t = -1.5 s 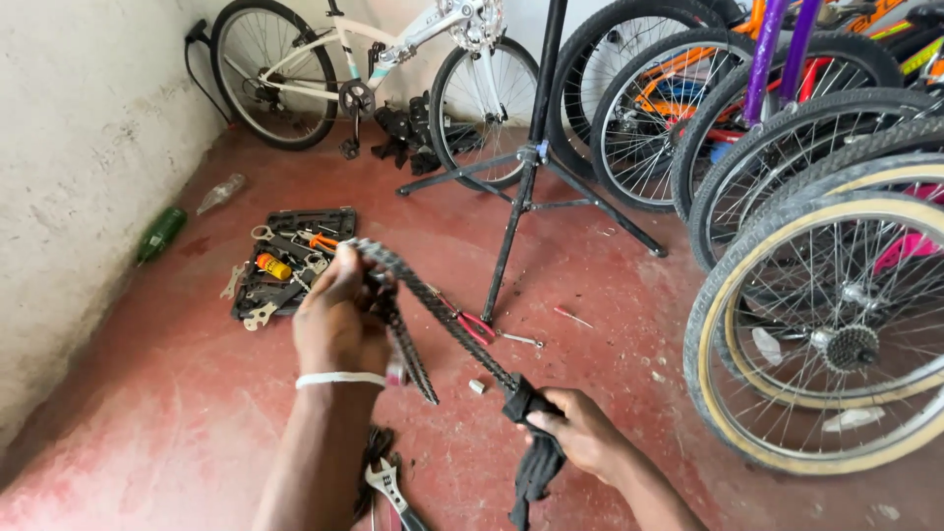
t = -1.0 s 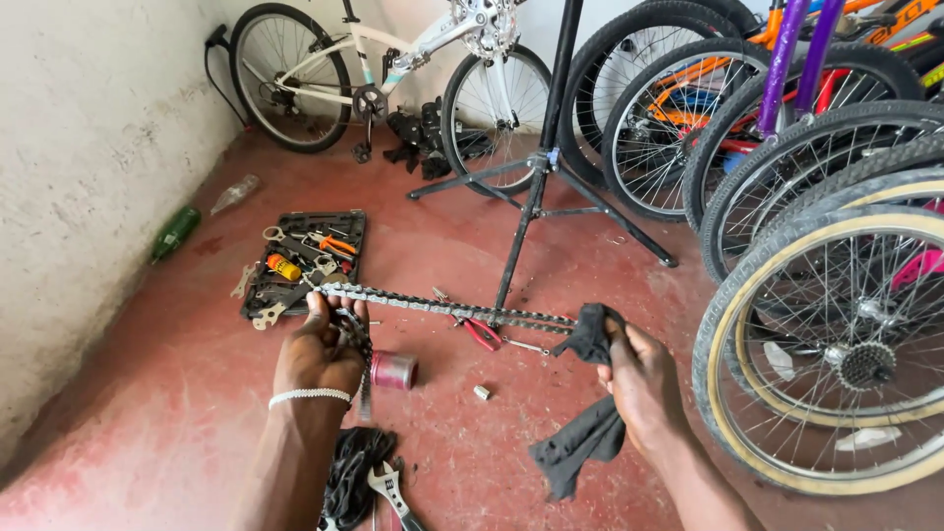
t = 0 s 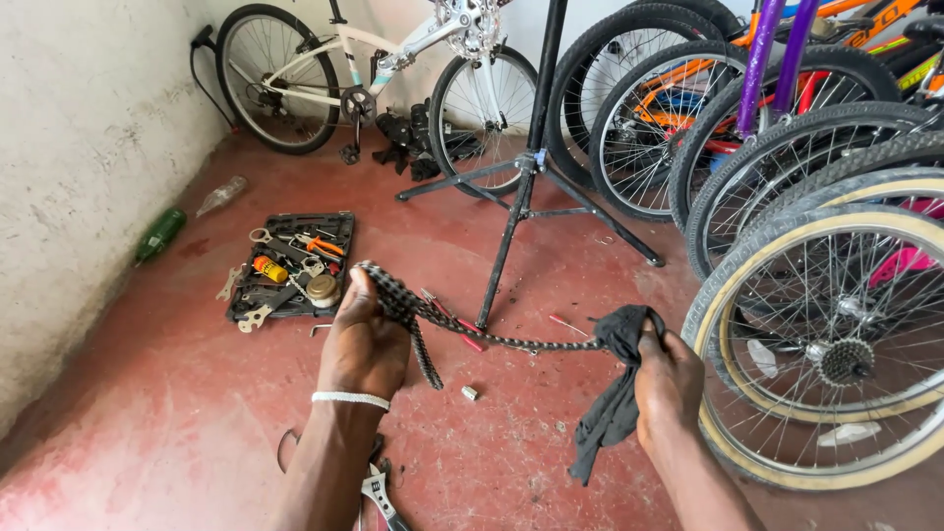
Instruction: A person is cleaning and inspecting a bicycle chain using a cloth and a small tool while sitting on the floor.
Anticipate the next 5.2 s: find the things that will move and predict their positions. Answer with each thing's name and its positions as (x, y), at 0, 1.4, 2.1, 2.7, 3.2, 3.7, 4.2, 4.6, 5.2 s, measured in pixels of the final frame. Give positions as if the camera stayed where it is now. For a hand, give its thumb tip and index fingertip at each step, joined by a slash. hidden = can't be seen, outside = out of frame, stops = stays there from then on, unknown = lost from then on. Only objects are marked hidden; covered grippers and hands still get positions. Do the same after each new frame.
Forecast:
metal bicycle chain: (435, 317) (481, 349) (486, 363) (499, 377) (505, 386) (504, 390) (486, 345) (497, 379) (519, 349)
black cloth rag: (618, 383) (493, 447) (524, 431) (543, 413) (540, 418) (556, 422) (536, 404) (511, 372) (531, 415)
left hand: (362, 275)/(371, 268) (480, 315)/(475, 304) (503, 333)/(497, 323) (514, 355)/(521, 317) (512, 358)/(528, 346) (518, 354)/(523, 349) (467, 300)/(479, 302) (483, 305)/(495, 301) (528, 325)/(531, 326)
right hand: (648, 335)/(631, 333) (475, 364)/(484, 327) (511, 337)/(509, 329) (517, 340)/(510, 327) (531, 346)/(513, 337) (533, 350)/(521, 328) (529, 296)/(524, 307) (485, 317)/(503, 294) (561, 311)/(564, 337)

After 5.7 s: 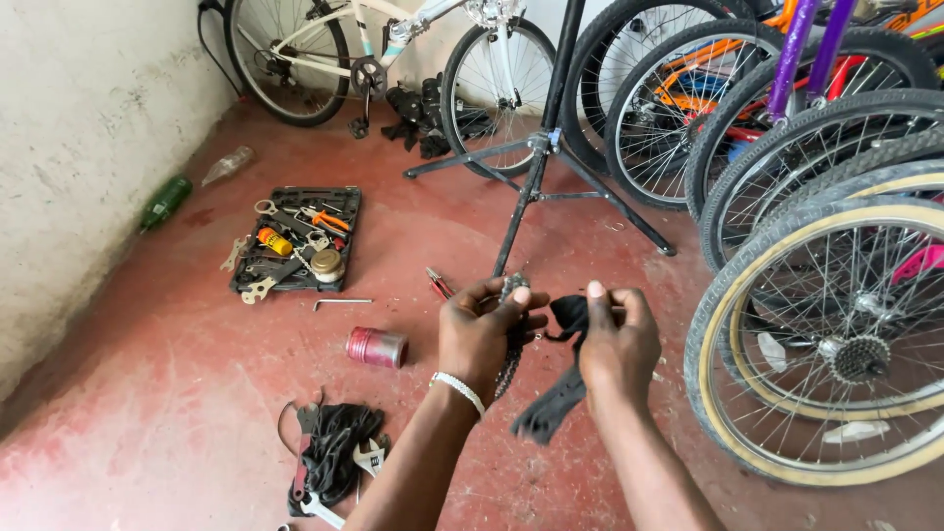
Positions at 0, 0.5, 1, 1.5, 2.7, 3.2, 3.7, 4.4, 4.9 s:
metal bicycle chain: (513, 332) (505, 330) (499, 333) (499, 338) (504, 341) (513, 336) (525, 310) (518, 372) (494, 362)
black cloth rag: (561, 376) (498, 412) (523, 426) (528, 420) (519, 363) (531, 402) (563, 358) (568, 380) (582, 363)
left hand: (522, 291)/(516, 286) (509, 280)/(508, 274) (489, 284)/(507, 275) (508, 291)/(512, 282) (492, 280)/(496, 276) (509, 299)/(514, 290) (533, 310)/(514, 273) (543, 336)/(534, 318) (502, 293)/(514, 297)
right hand: (598, 285)/(597, 303) (479, 361)/(495, 339) (497, 364)/(494, 371) (503, 353)/(500, 359) (525, 315)/(532, 308) (549, 320)/(551, 316) (579, 275)/(573, 279) (539, 297)/(543, 315) (577, 300)/(570, 284)

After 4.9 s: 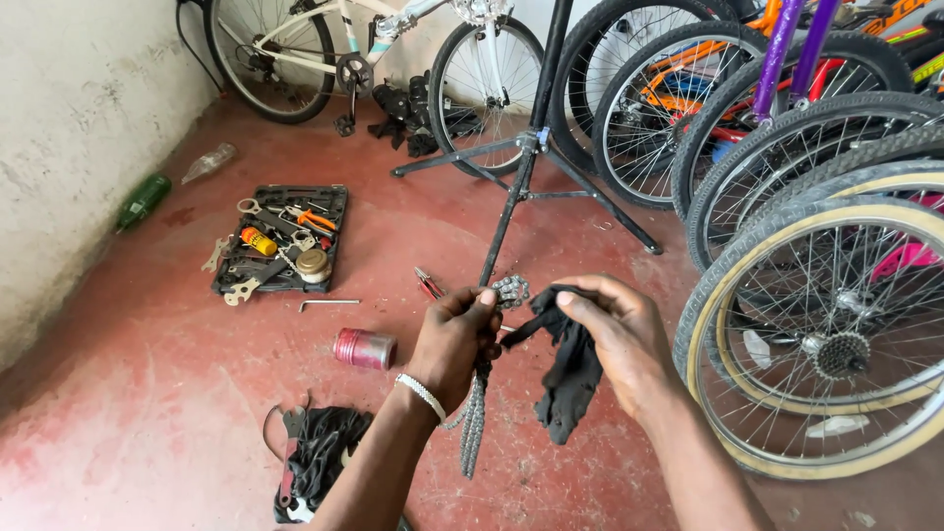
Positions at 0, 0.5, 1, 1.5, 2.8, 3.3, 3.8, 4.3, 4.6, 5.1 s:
metal bicycle chain: (481, 361) (520, 330) (524, 352) (524, 315) (529, 319) (510, 356) (502, 351) stops
black cloth rag: (569, 361) (527, 401) (553, 355) (543, 385) (530, 416) (559, 386) (546, 369) (527, 344) (541, 381) (518, 388)
left hand: (489, 291)/(501, 296) (525, 304)/(532, 292) (519, 302)/(530, 296) (513, 315)/(526, 301) (527, 316)/(536, 306) (503, 305)/(512, 303) (488, 289)/(501, 301) (496, 293)/(508, 301) (478, 277)/(494, 283) (490, 282)/(501, 285)
right hand: (563, 298)/(557, 282) (544, 303)/(543, 300) (572, 292)/(560, 287) (540, 306)/(536, 304) (543, 304)/(547, 322) (528, 316)/(538, 312) (554, 284)/(546, 297) (525, 293)/(525, 299) (544, 287)/(536, 312) (511, 297)/(502, 321)

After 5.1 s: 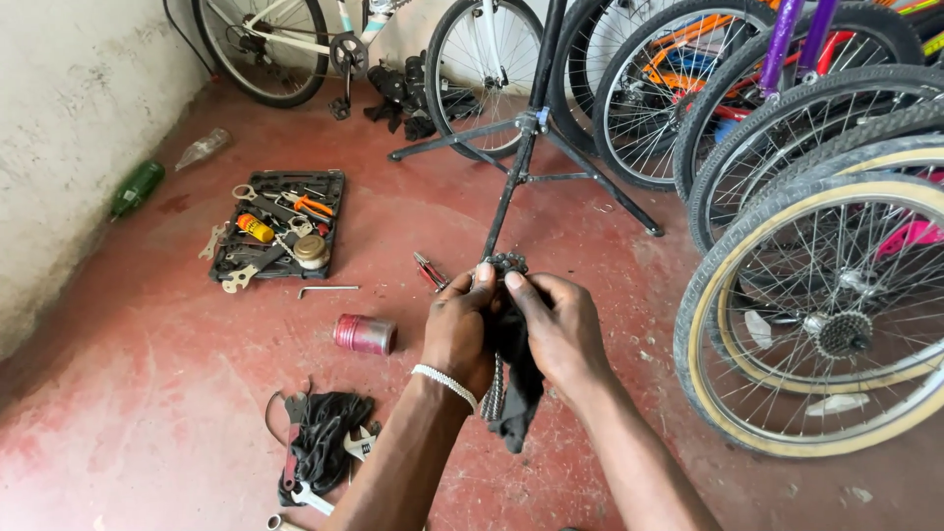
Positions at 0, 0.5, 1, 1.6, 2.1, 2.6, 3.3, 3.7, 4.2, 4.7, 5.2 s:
metal bicycle chain: (496, 332) (499, 331) (496, 342) (493, 337) (499, 292) (483, 324) (490, 341) (497, 330) (505, 292) (508, 299) (509, 305)
black cloth rag: (518, 369) (538, 371) (527, 379) (522, 382) (508, 356) (505, 389) (510, 336) (521, 366) (550, 329) (531, 393) (536, 368)
left hand: (488, 263)/(499, 266) (475, 259)/(491, 267) (491, 268)/(500, 287) (480, 260)/(491, 274) (494, 263)/(511, 264) (480, 252)/(494, 257) (497, 257)/(513, 266) (506, 258)/(514, 265) (497, 258)/(510, 262) (524, 279)/(534, 280) (516, 286)/(524, 285)
right hand: (509, 278)/(501, 302) (527, 290)/(530, 287) (522, 281)/(519, 278) (508, 298)/(533, 268) (512, 275)/(514, 294) (496, 309)/(484, 298) (488, 279)/(502, 261) (546, 259)/(570, 266) (549, 273)/(538, 265) (541, 286)/(537, 286) (532, 299)/(529, 290)

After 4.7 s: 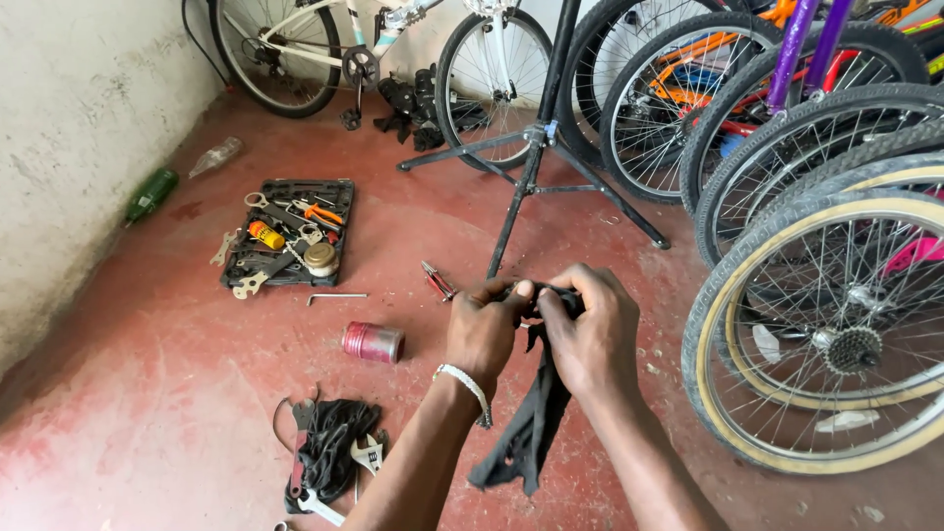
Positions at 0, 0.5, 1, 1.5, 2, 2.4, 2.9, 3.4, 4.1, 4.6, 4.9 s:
metal bicycle chain: (516, 307) (517, 314) (536, 313) (502, 350) (501, 317) (497, 327) (488, 351) (498, 314) (478, 299) (487, 309) (492, 312)
black cloth rag: (538, 401) (544, 376) (539, 376) (542, 380) (510, 373) (511, 398) (522, 374) (534, 381) (505, 414) (523, 439) (544, 423)
left hand: (533, 288)/(542, 289) (524, 295)/(532, 294) (545, 295)/(553, 295) (520, 280)/(528, 281) (511, 276)/(517, 284) (506, 282)/(516, 289) (503, 279)/(514, 289) (492, 268)/(497, 256) (466, 251)/(466, 230) (485, 256)/(485, 250) (493, 262)/(490, 252)
right hand: (550, 295)/(546, 295) (540, 308)/(538, 299) (561, 286)/(559, 283) (534, 292)/(534, 282) (521, 303)/(508, 292) (528, 302)/(519, 293) (518, 306)/(501, 304) (540, 308)/(542, 299) (465, 329)/(476, 324) (491, 340)/(493, 342) (474, 345)/(485, 348)

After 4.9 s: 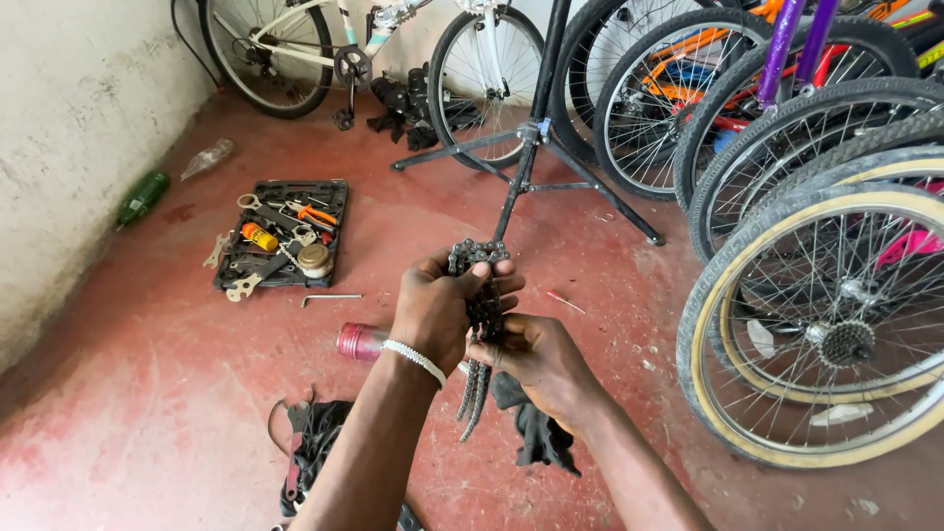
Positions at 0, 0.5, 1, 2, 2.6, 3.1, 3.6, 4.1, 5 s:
metal bicycle chain: (482, 314) (497, 320) (510, 340) (506, 311) (495, 320) (495, 333) (486, 325) (496, 318) (499, 318)
black cloth rag: (535, 425) (510, 430) (571, 418) (553, 405) (526, 358) (507, 387) (511, 370) (501, 377) (518, 385)
left hand: (482, 264)/(480, 254) (464, 276)/(452, 265) (506, 346)/(510, 320) (505, 310)/(496, 303) (478, 286)/(475, 300) (498, 290)/(492, 305) (486, 285)/(483, 297) (503, 306)/(505, 304) (499, 286)/(499, 292)
right hand: (465, 347)/(477, 350) (490, 329)/(485, 337) (518, 344)/(512, 341) (515, 305)/(520, 288) (514, 304)/(525, 249) (515, 307)/(507, 297) (499, 308)/(513, 274) (520, 300)/(520, 287) (525, 297)/(522, 274)

